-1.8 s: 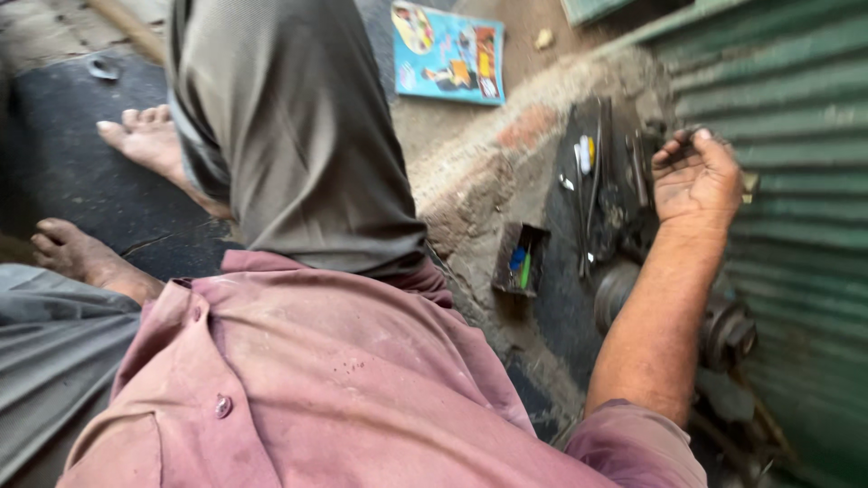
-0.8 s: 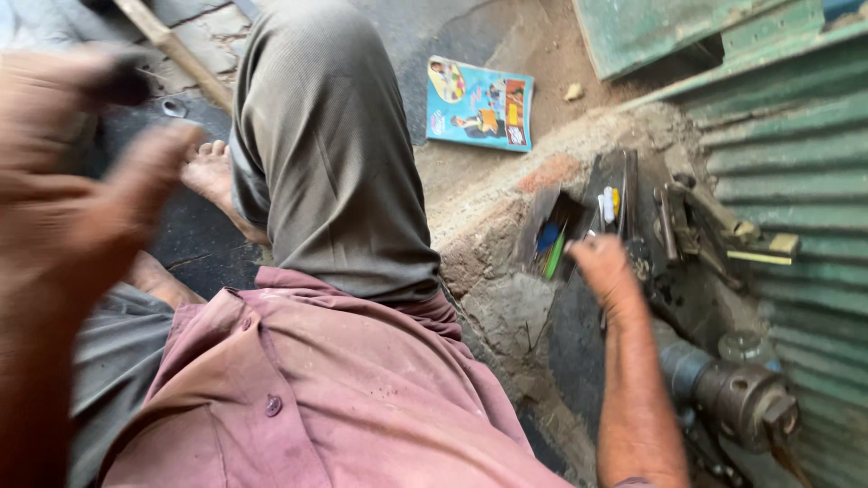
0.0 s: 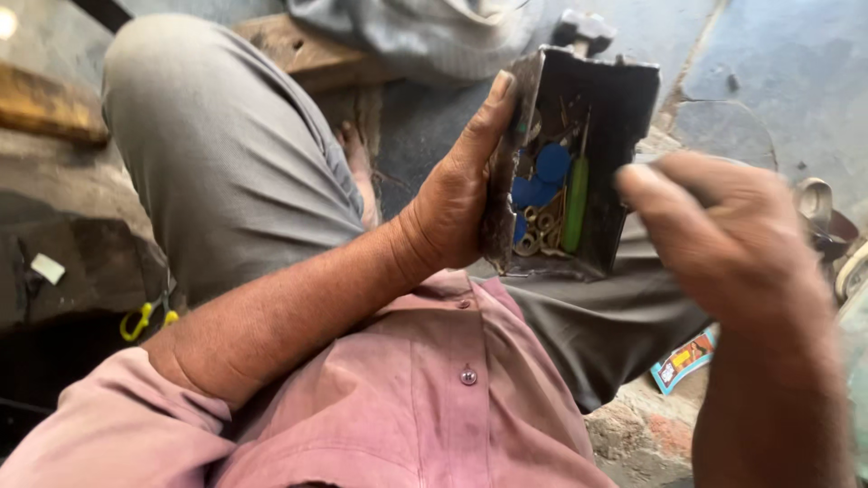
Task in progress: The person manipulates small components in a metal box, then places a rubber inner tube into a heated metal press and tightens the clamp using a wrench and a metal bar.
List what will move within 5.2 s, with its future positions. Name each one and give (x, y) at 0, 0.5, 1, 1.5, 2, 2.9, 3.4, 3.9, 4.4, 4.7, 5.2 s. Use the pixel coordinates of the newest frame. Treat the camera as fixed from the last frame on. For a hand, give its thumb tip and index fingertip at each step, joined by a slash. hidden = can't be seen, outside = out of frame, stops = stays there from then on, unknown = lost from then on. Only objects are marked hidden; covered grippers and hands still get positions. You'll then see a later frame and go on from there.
left hand: (502, 83)/(588, 110) (491, 102)/(558, 101) (503, 124)/(546, 101) (518, 154)/(530, 110) (501, 146)/(519, 108) (499, 127)/(542, 114) (517, 170)/(520, 115) (498, 125)/(533, 106) (512, 140)/(540, 112) (505, 126)/(495, 100) (514, 143)/(536, 107)
right hand: (649, 185)/(652, 215) (642, 283)/(641, 251) (597, 344)/(566, 253) (602, 330)/(574, 231) (610, 322)/(602, 209) (609, 356)/(580, 255) (595, 296)/(530, 244) (595, 249)/(574, 213) (599, 199)/(595, 172) (583, 228)/(579, 193) (573, 225)/(551, 193)

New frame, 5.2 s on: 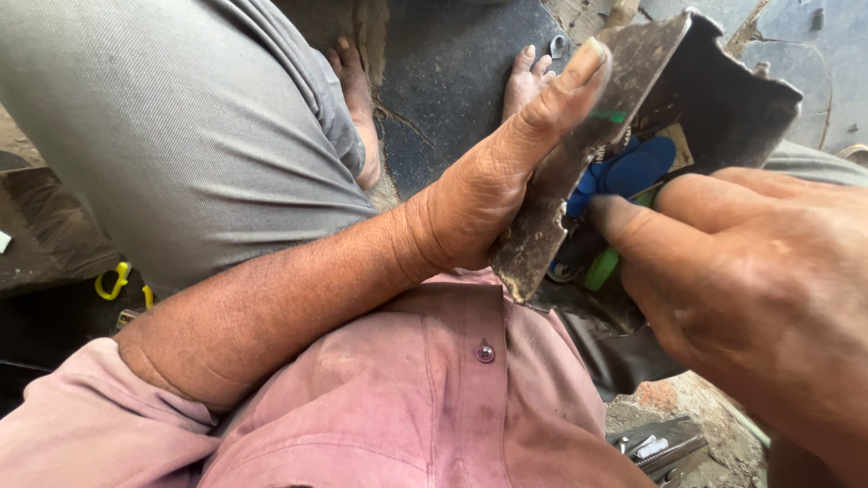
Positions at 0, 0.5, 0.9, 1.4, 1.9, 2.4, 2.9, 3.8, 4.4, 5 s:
rusty open metal parts box: (644, 165) (638, 169) (638, 156) (645, 165) (644, 161) (630, 155) (631, 164) (623, 175) (637, 168) (638, 172)
left hand: (567, 115)/(603, 64) (557, 144)/(587, 66) (576, 160)/(584, 88) (584, 203)/(585, 74) (575, 128)/(604, 67) (572, 97)/(586, 67) (570, 128)/(595, 72) (557, 89)/(615, 88) (553, 58)/(648, 60) (561, 86)/(614, 79)
right hand: (625, 242)/(607, 196) (628, 225)/(624, 182) (629, 194)/(638, 178) (663, 233)/(648, 203) (623, 228)/(639, 228) (630, 235)/(634, 248) (651, 223)/(652, 193) (643, 180)/(653, 145) (726, 168)/(712, 130) (663, 212)/(663, 174)

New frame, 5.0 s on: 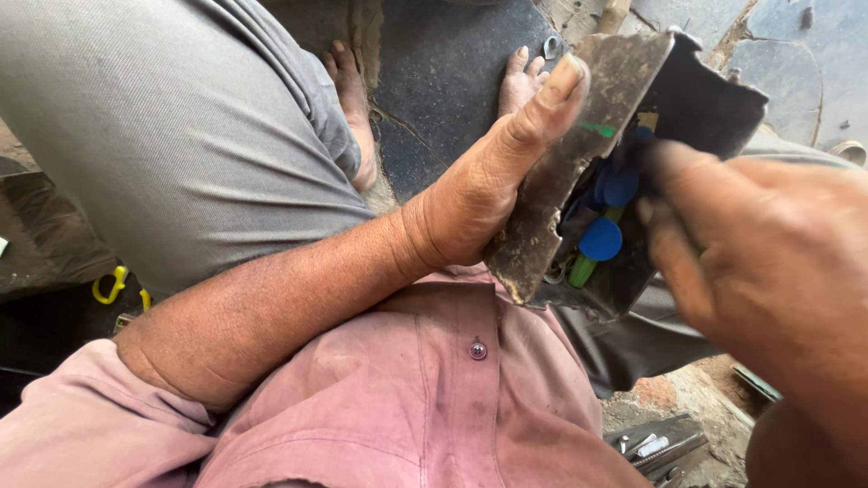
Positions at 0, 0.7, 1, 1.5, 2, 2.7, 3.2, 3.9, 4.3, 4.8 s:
rusty open metal parts box: (621, 172) (617, 175) (614, 170) (611, 169) (606, 165) (627, 162) (634, 158) (632, 158) (631, 148) (631, 143)
left hand: (544, 87)/(598, 82) (532, 107)/(570, 68) (526, 96)/(575, 76) (529, 113)/(566, 71) (524, 88)/(584, 72) (562, 147)/(588, 88) (561, 109)/(594, 68) (585, 94)/(642, 106) (569, 106)/(621, 73) (562, 104)/(619, 73)
right hand: (646, 212)/(645, 174) (643, 276)/(654, 162) (626, 261)/(646, 154) (631, 345)/(611, 205) (622, 348)/(603, 201) (654, 352)/(632, 265) (613, 355)/(592, 235) (598, 336)/(597, 252) (582, 339)/(584, 248) (579, 344)/(579, 211)

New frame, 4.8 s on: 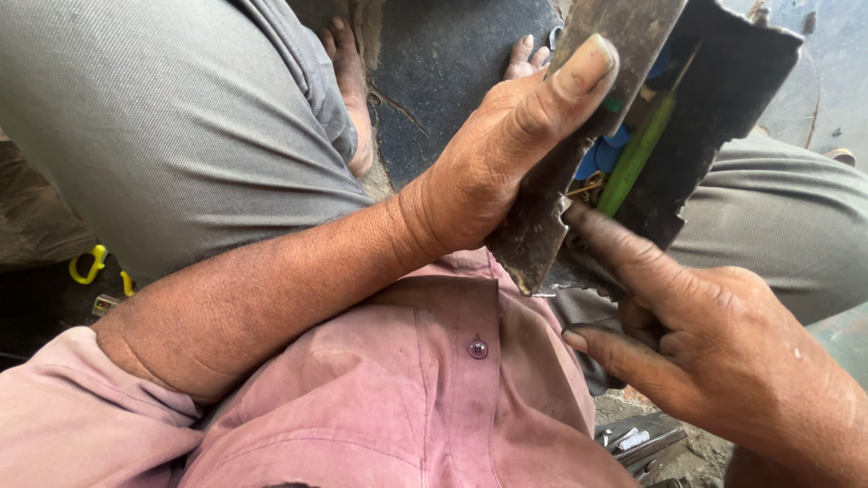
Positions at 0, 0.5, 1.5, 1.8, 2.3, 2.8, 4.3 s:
rusty open metal parts box: (640, 138) (644, 135) (652, 146) (663, 140) (649, 144) (647, 145) (607, 143)
left hand: (569, 96)/(630, 64) (577, 75)/(654, 74) (585, 88)/(638, 60) (578, 100)/(619, 43) (586, 83)/(642, 82) (580, 97)/(634, 73) (557, 126)/(599, 65)
right hand: (582, 344)/(584, 208) (598, 349)/(584, 255) (802, 258)/(738, 231) outside/(809, 276) (649, 258)/(652, 194) (665, 256)/(670, 210) (698, 265)/(670, 241)

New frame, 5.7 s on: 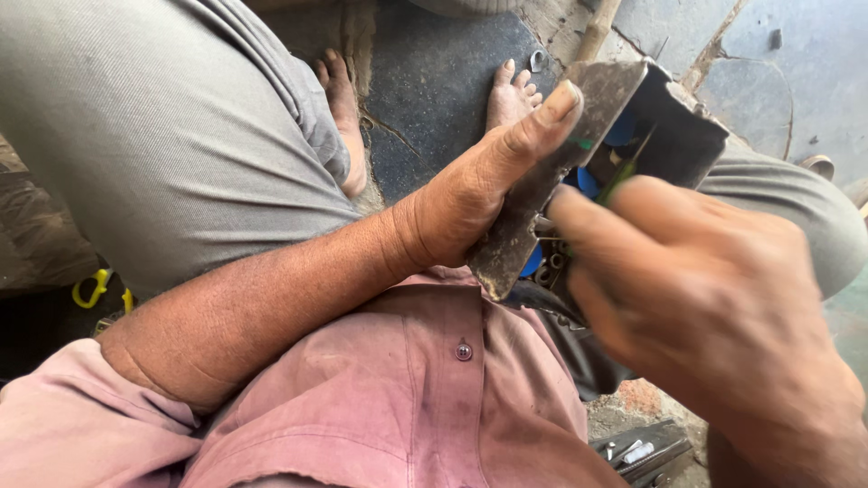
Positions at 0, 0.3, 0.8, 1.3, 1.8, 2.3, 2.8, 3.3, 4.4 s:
rusty open metal parts box: (597, 183) (596, 174) (599, 173) (603, 173) (605, 164) (590, 183) (570, 179) (574, 182) (586, 183)
small metal ring nut: hidden hidden hidden hidden hidden (584, 189) (654, 215) (648, 234) (652, 217)
left hand: (549, 111)/(601, 90) (532, 81)/(594, 77) (547, 99)/(605, 108) (553, 122)/(583, 74) (555, 125)/(568, 80) (550, 94)/(613, 94) (530, 80)/(601, 98) (523, 84)/(588, 98) (527, 109)/(585, 105)
right hand: (590, 259)/(571, 218) (629, 244)/(614, 202) (599, 274)/(574, 232) (610, 272)/(593, 236) (570, 230)/(573, 213) (601, 206)/(617, 190) (689, 225)/(663, 207) (670, 239)/(645, 212) (658, 235)/(668, 218)

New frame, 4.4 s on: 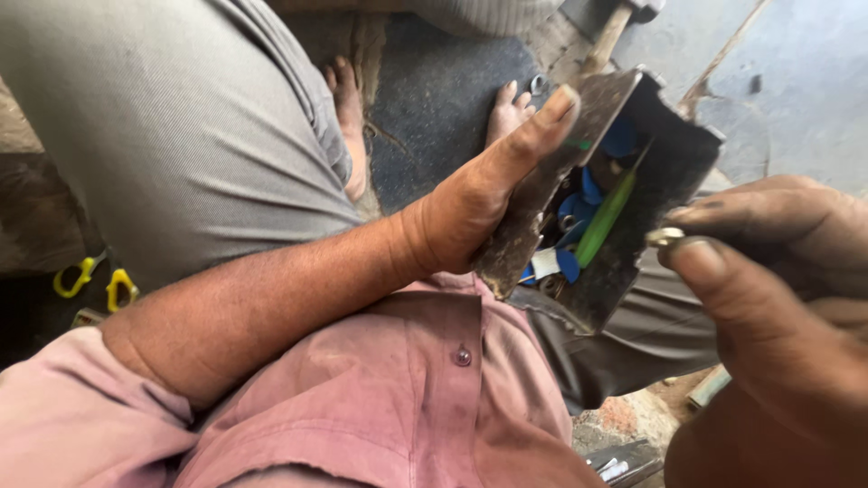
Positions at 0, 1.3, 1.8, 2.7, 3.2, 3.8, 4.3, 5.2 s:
rusty open metal parts box: (597, 201) (599, 206) (601, 213) (594, 238) outside (540, 437) (538, 445) (538, 445)
left hand: (548, 127)/(599, 126) (548, 107)/(609, 119) (560, 116)/(616, 123) (589, 146)/(640, 196) (582, 49)/(585, 68) (564, 36)/(565, 27) (576, 75)/(593, 70) (660, 71)/(659, 116)
right hand: (670, 254)/(679, 239) (654, 254)/(638, 218) (763, 281)/(744, 254) (665, 269)/(650, 275) outside (564, 461)/(552, 467) outside (670, 486)/outside

